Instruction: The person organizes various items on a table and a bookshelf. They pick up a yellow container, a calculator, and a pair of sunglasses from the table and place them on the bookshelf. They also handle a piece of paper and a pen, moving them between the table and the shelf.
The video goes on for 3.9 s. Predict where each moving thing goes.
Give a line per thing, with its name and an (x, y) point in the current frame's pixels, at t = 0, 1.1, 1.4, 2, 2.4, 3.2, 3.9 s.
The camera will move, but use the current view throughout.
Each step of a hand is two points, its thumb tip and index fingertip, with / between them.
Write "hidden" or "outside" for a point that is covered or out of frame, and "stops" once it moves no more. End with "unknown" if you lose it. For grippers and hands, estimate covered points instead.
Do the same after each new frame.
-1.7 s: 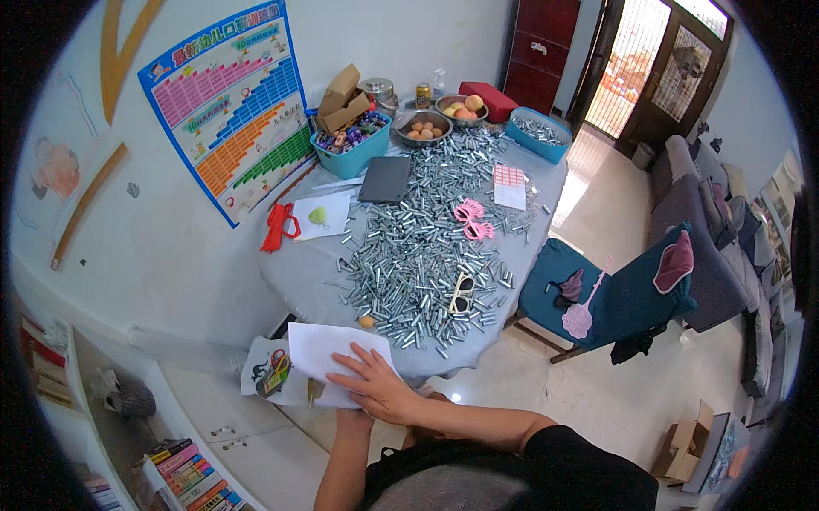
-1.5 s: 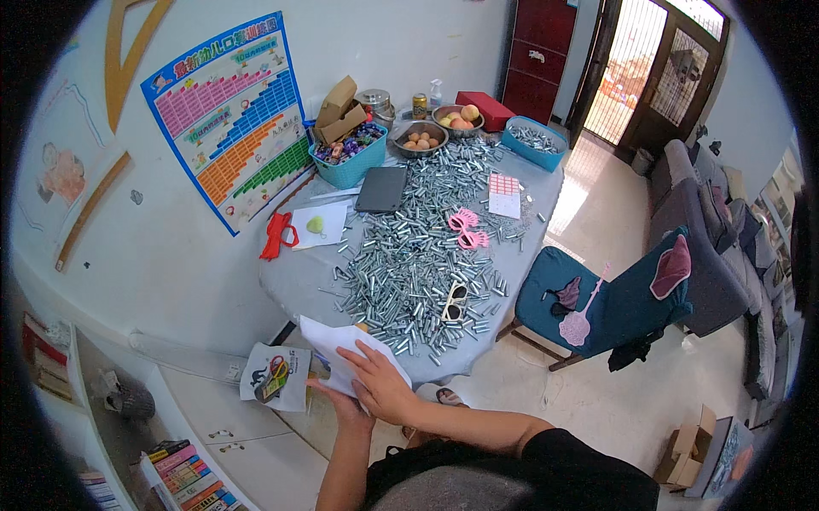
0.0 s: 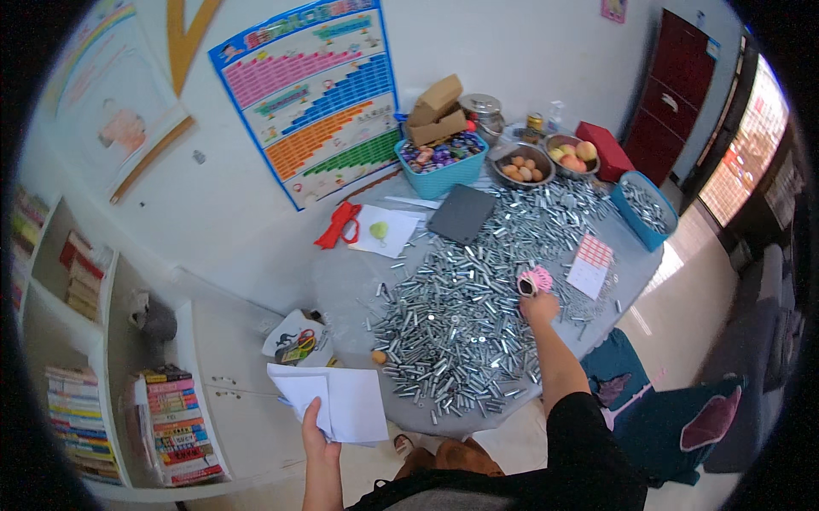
bunch of pens: (284, 401) (182, 427) (170, 424) hidden hidden hidden hidden
white paper sheets: (333, 401) (209, 421) (195, 414) (191, 396) (192, 395) (186, 392) (231, 397)
white-framed sunglasses: (526, 287) (183, 306) (132, 305) (102, 292) (101, 301) (94, 303) (94, 303)
pink novelty sunglasses: (537, 278) (178, 283) (125, 295) (93, 291) (97, 309) (95, 302) (95, 302)
left hand: (317, 401)/(321, 390) (196, 425)/(205, 418) (183, 419)/(190, 414) (179, 400)/(186, 401) (179, 399)/(186, 399) (177, 393)/(182, 391) (213, 392)/(225, 384)
right hand: (529, 298)/(536, 300) (209, 293)/(197, 282) (150, 293)/(141, 289) (112, 282)/(104, 285) (100, 292)/(96, 291) (121, 292)/(118, 292) (409, 388)/(406, 380)

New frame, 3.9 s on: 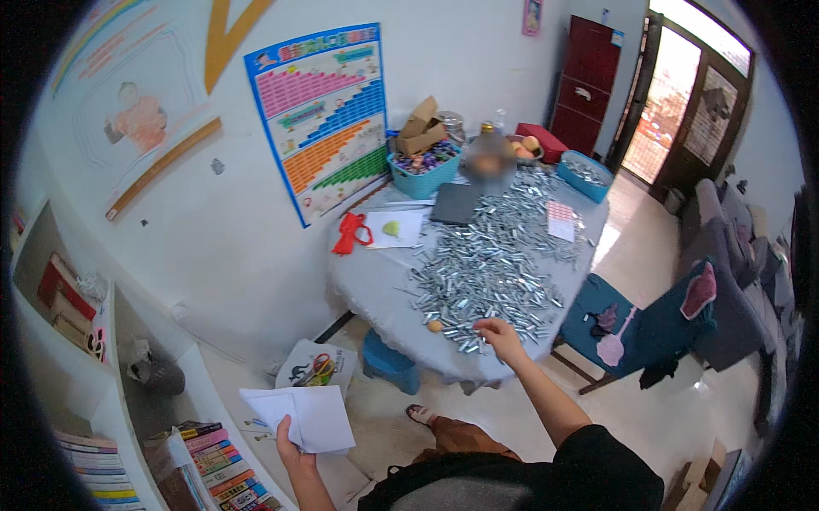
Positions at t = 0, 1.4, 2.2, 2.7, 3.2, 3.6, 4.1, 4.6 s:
white paper sheets: (305, 416) (386, 347) (391, 351) (408, 333) (367, 353) (326, 379) (357, 363) (334, 435)
large desk calculator: (456, 203) (454, 205) (453, 192) (467, 202) (419, 322) (388, 355) (424, 343) (384, 385)
left hand: (285, 416)/(290, 406) (375, 344)/(368, 345) (382, 347)/(372, 346) (399, 329)/(395, 327) (381, 354)/(387, 341) (364, 391)/(371, 366) (388, 371)/(396, 352) (341, 438)/(339, 426)
right hand: (481, 330)/(475, 326) (465, 230)/(464, 229) (462, 189)/(469, 195) (461, 196)/(463, 188) (435, 368)/(432, 360) (432, 425)/(413, 420) (428, 302)/(418, 318) (391, 336)/(383, 354)

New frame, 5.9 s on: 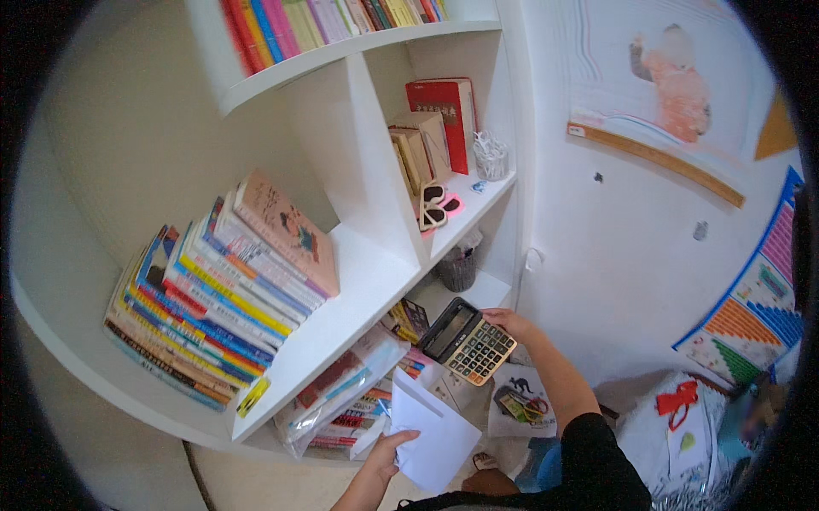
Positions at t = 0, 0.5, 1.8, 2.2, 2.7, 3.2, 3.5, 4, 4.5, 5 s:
white paper sheets: (431, 432) (451, 400) (453, 367) (452, 374) (455, 379) (454, 385) (455, 387) (455, 388) stops
large desk calculator: (468, 341) (454, 312) (463, 307) (465, 306) (464, 310) (436, 319) (438, 316) (427, 328) (428, 322) (438, 319)
left hand: (415, 433)/(416, 424) (440, 398)/(436, 398) (443, 365)/(436, 364) (443, 372)/(437, 370) (445, 378)/(439, 375) (444, 385)/(436, 382) (445, 386)/(437, 383) (447, 387)/(438, 383) stops
right hand: (485, 316)/(477, 316) (449, 295)/(439, 294) (465, 329)/(478, 306) (481, 345)/(481, 304) (493, 337)/(489, 304) (447, 340)/(449, 305) (446, 332)/(455, 301) (437, 355)/(438, 322) (442, 354)/(434, 321) (448, 333)/(454, 319)

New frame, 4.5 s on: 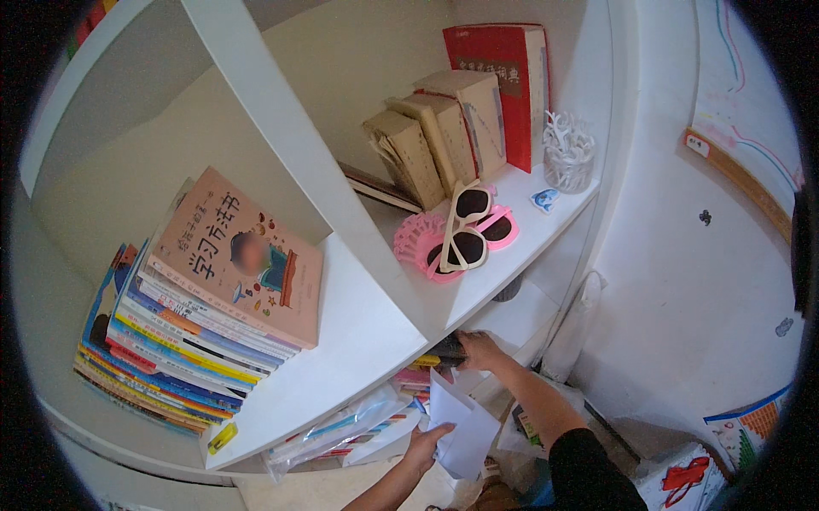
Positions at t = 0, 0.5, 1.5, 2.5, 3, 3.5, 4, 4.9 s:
bunch of pens: (420, 405) (418, 410) hidden hidden (415, 406) (439, 470) outside hidden
white paper sheets: (462, 427) (459, 431) (460, 430) (458, 435) (454, 436) (453, 504) outside outside
large desk calculator: (447, 347) (461, 338) (477, 339) (476, 334) (450, 335) stops
left hand: (452, 427)/(444, 415) (448, 430)/(442, 419) (447, 430)/(444, 420) (440, 431)/(436, 420) (440, 435)/(440, 421) (444, 501)/(457, 488) outside outside
right hand: (460, 373)/(458, 331) (473, 346)/(484, 328) (490, 351)/(485, 350) (485, 333)/(489, 327) (508, 376)/(509, 370) outside unknown

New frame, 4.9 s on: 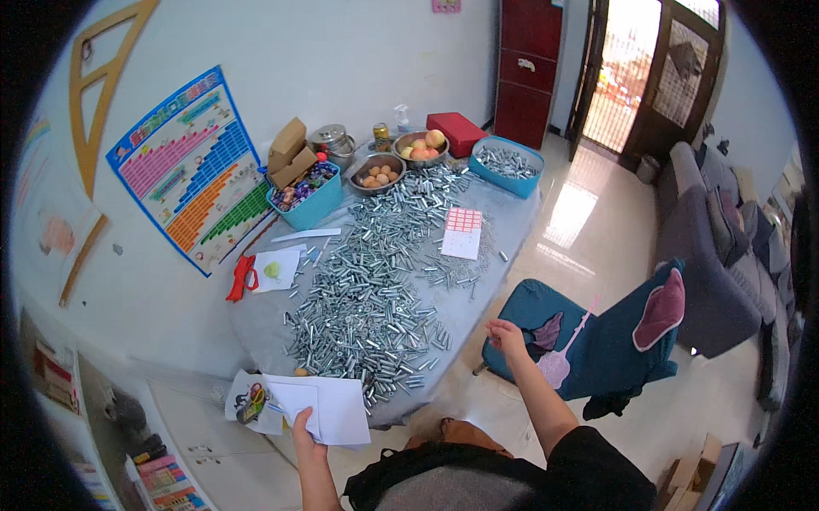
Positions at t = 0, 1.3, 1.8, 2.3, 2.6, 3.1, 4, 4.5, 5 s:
bunch of pens: hidden (306, 409) (309, 405) (312, 401) (313, 391) (315, 392) (318, 391) (322, 388) (322, 405)
white paper sheets: (322, 408) (352, 396) (355, 392) (358, 389) (359, 381) (361, 381) (363, 380) (367, 377) (367, 391)
red-and-white label sheet: (462, 233) (433, 253) (421, 290) stops
small printed card packet: hidden (466, 211) (466, 211) (467, 213) (466, 216) (446, 254) (431, 287) (431, 287) (427, 292)
small clear sticker packet: hidden (451, 222) (451, 222) (451, 222) (451, 222) (451, 222) (456, 220) (448, 238) (431, 281)
left hand: (309, 411)/(307, 400) (340, 396)/(334, 393) unknown
right hand: (493, 328)/(489, 322) (438, 245)/(437, 239) (437, 277)/(437, 275) (464, 238)/(464, 223) (466, 234)/(464, 224) (450, 252)/(448, 251) (460, 222)/(461, 221) (453, 242)/(451, 246) (436, 288)/(437, 273)

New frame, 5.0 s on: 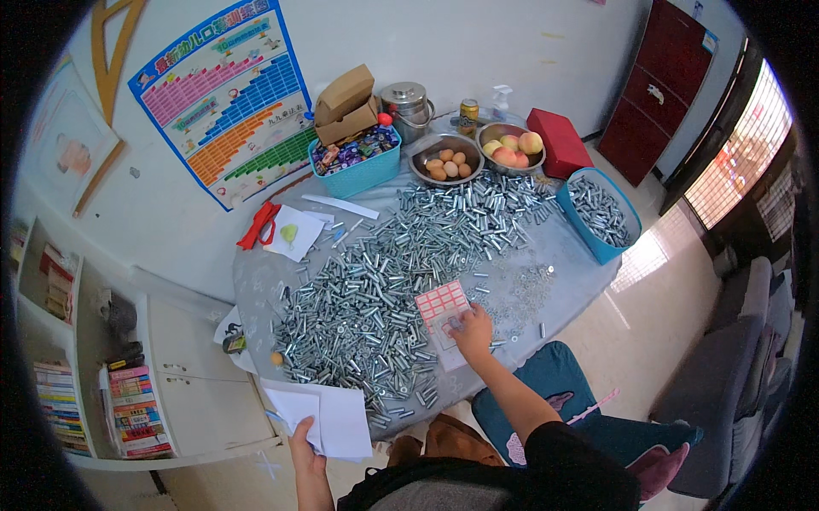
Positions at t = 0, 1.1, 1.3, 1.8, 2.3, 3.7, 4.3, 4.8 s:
bunch of pens: (274, 415) (212, 499) (198, 498) (172, 483) (126, 438) (130, 449) stops
white paper sheets: (324, 419) (234, 483) (216, 483) (188, 471) (140, 421) (138, 425) (138, 424) (144, 429)
red-and-white label sheet: (448, 322) (392, 260) (291, 294) (161, 345) (85, 335) (71, 357) (71, 352) (66, 351)
small printed card packet: (443, 332) (377, 269) (278, 306) (150, 353) (83, 342) (72, 359) (73, 355) (58, 359)
small clear sticker packet: (452, 324) (379, 263) (276, 298) (152, 345) (84, 335) hidden hidden hidden
left hand: (311, 419)/(307, 408) (225, 488)/(225, 480) (208, 489)/(208, 481) (182, 477)/(183, 471) (136, 429)/(137, 426) (136, 434)/(140, 434) (134, 432)/(139, 432) (140, 435)/(143, 435)
right hand: (455, 330)/(465, 315) (393, 262)/(398, 249) (291, 296)/(299, 278) (156, 341)/(159, 331) (83, 331)/(80, 325) (69, 349)/(56, 342) (82, 356)/(79, 348) (74, 345)/(68, 345)

